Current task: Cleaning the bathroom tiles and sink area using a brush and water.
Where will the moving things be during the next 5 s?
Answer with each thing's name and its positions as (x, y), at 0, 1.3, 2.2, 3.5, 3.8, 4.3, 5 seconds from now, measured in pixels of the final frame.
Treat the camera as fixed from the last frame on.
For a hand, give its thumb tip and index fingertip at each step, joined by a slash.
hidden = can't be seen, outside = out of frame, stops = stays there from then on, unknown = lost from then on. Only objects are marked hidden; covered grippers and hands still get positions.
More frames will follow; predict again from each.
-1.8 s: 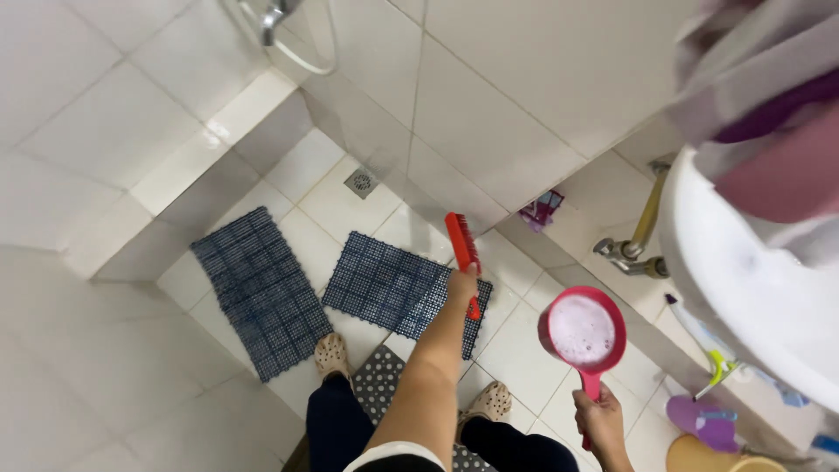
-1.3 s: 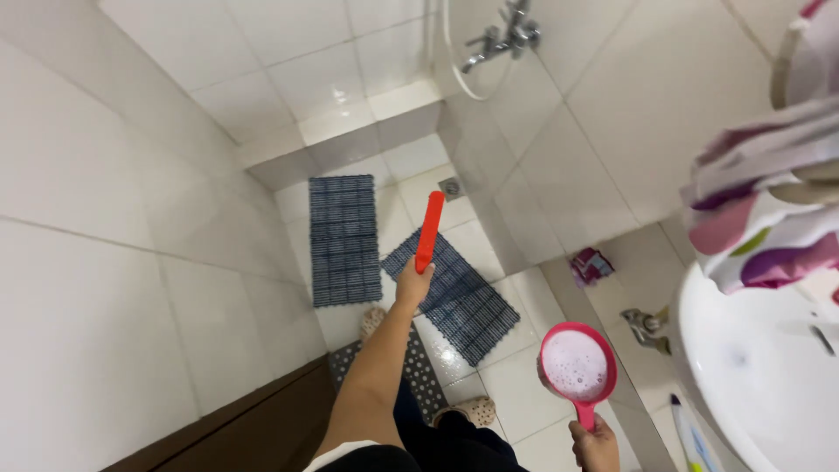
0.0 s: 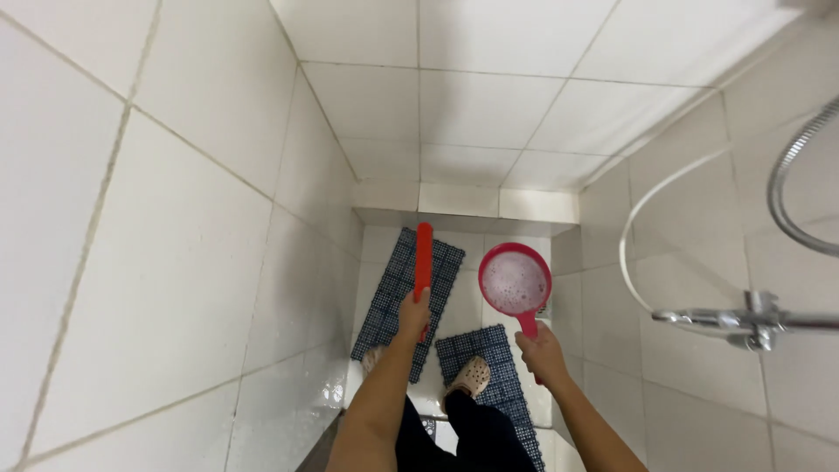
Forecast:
red scrub brush: (423, 269) (438, 214) (537, 211) (625, 405) outside outside outside
pink water dipper: (515, 283) (590, 265) (587, 278) outside outside outside outside
left hand: (427, 284)/(429, 293) (452, 237)/(443, 234) (530, 220)/(522, 218) (583, 378)/(590, 367) outside/(604, 471) outside outside
right hand: (516, 330)/(521, 329) (564, 298)/(568, 302) (567, 306)/(569, 308) outside outside outside outside

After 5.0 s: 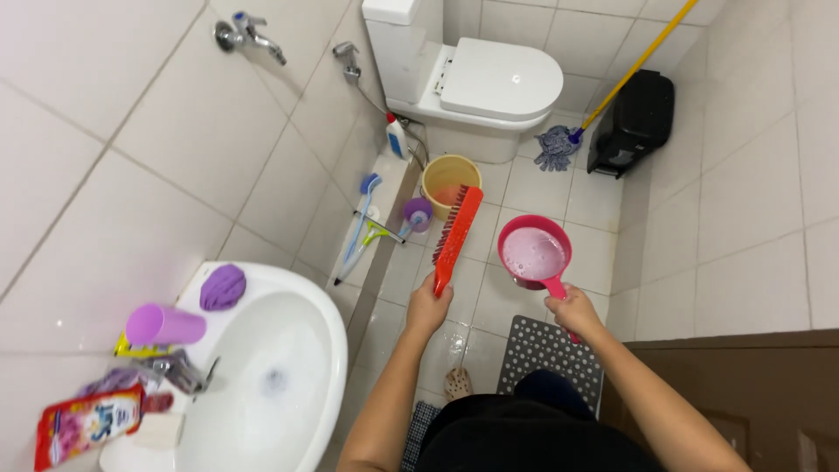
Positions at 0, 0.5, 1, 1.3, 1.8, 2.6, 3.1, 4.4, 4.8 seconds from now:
red scrub brush: (454, 239) (475, 166) (488, 89) (480, 65) outside outside outside outside outside
pink water dipper: (535, 254) (558, 176) (581, 102) (562, 71) (550, 15) outside outside (539, 25) (526, 32)
left hand: (449, 283)/(439, 268) (474, 201)/(463, 192) (495, 126)/(478, 123) (486, 95)/(474, 96) outside/(493, 2) outside outside outside outside
right hand: (546, 299)/(549, 292) (574, 211)/(578, 212) (599, 134)/(598, 130) (583, 96)/(584, 97) (566, 37)/(566, 37) outside outside (559, 37)/(559, 41) (544, 43)/(544, 46)

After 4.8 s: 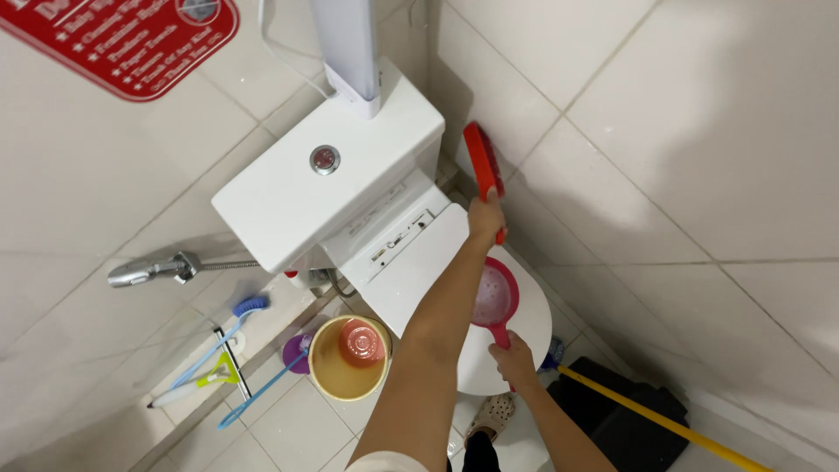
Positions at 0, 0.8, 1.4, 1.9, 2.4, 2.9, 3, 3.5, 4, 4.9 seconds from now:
red scrub brush: (485, 172) (471, 143) (443, 146) (485, 195) (502, 316) (451, 365) (423, 356) (256, 457) outside (372, 316)
pink water dipper: (493, 295) (537, 284) (537, 258) (558, 279) (578, 335) (501, 368) (488, 371) (380, 444) (318, 457) (435, 324)
left hand: (495, 182)/(496, 200) (487, 179)/(484, 176) (451, 157)/(454, 160) (489, 194)/(500, 204) (487, 330)/(483, 324) (439, 371)/(431, 361) (419, 375)/(413, 365) (293, 457)/(293, 447) outside (384, 349)/(381, 338)
right hand: (492, 347)/(499, 334) (536, 330)/(536, 326) (540, 298)/(544, 298) (557, 323)/(564, 324) (578, 380)/(584, 377) (517, 405)/(522, 401) (506, 413)/(513, 405) (417, 460)/(424, 459) (368, 459)/(376, 458) (463, 338)/(471, 339)

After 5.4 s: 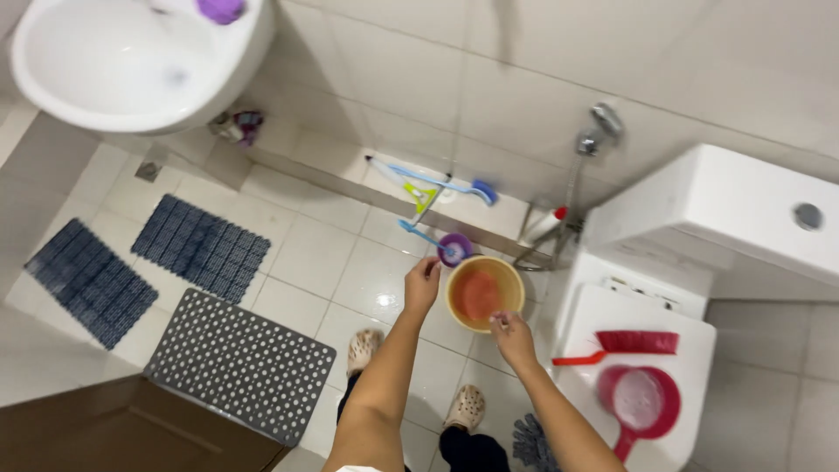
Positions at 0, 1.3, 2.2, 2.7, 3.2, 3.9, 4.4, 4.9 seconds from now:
green and white squeegee: (414, 193) (422, 198) (227, 147) (80, 76) (153, 75) (189, 106) stops
left hand: (438, 266)/(439, 261) (348, 219)/(350, 216) (151, 198)/(139, 163) (20, 140)/(6, 122) (108, 112)/(106, 96) (201, 24)/(208, 46) (189, 44)/(197, 45) (129, 96)/(148, 82)
right hand: (495, 320)/(498, 315) (412, 196)/(412, 190) (230, 146)/(220, 142) (114, 71)/(110, 64) outside/(177, 6) outside (181, 3)/(174, 21) (205, 48)/(205, 50)

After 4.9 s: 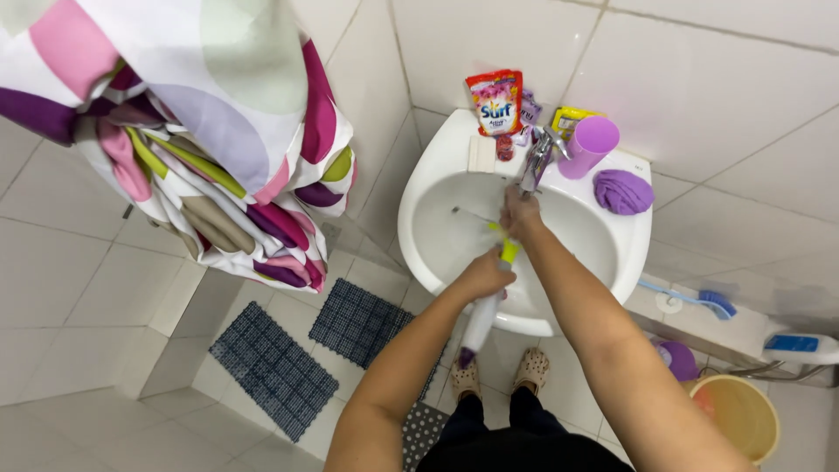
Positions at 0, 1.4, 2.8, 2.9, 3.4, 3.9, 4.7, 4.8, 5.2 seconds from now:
green and white squeegee: (506, 256) (493, 239) (452, 213) (461, 204) (450, 216) (503, 205) (495, 245) (471, 250) (472, 231)
left hand: (513, 280)/(500, 252) (482, 218)/(495, 226) (467, 211)/(461, 206) (475, 211)/(475, 210) (461, 218)/(467, 216) (500, 205)/(507, 203) (463, 257)/(459, 251) (446, 263)/(442, 258) (470, 277)/(456, 267)
right hand: (504, 195)/(502, 195) (502, 210)/(499, 212) (488, 230)/(491, 223) (483, 238)/(486, 221) (468, 230)/(467, 217) (497, 245)/(501, 214) (494, 245)/(484, 249) (493, 256)/(483, 263) (515, 209)/(526, 213)

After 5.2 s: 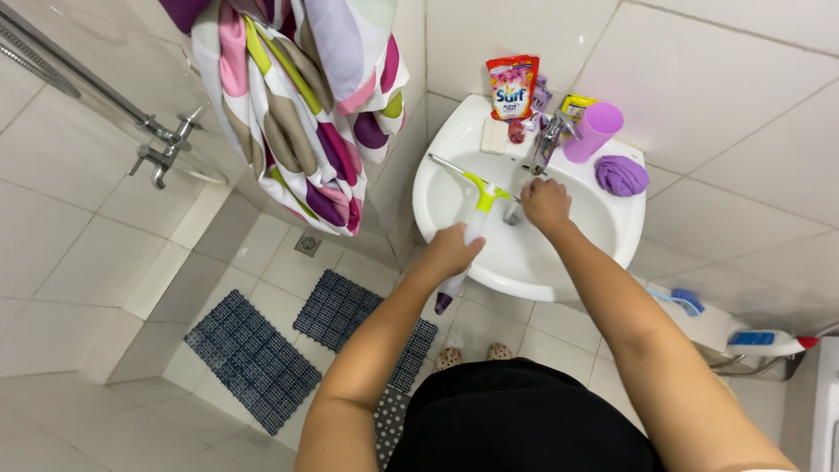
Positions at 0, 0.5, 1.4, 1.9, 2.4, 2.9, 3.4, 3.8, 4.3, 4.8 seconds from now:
green and white squeegee: (482, 206) (514, 211) (510, 189) outside outside (617, 42) outside outside (797, 130) outside
left hand: (484, 243)/(468, 236) (521, 239)/(501, 237) (509, 231)/(487, 212) (634, 2)/outside outside (596, 85)/(579, 63) outside outside (760, 168)/(732, 156) outside
right hand: (522, 189)/(531, 195) (509, 186)/(504, 185) (532, 154)/(544, 144) (566, 194)/(563, 192) outside (565, 144)/(558, 114) outside outside (664, 201)/(660, 197) outside

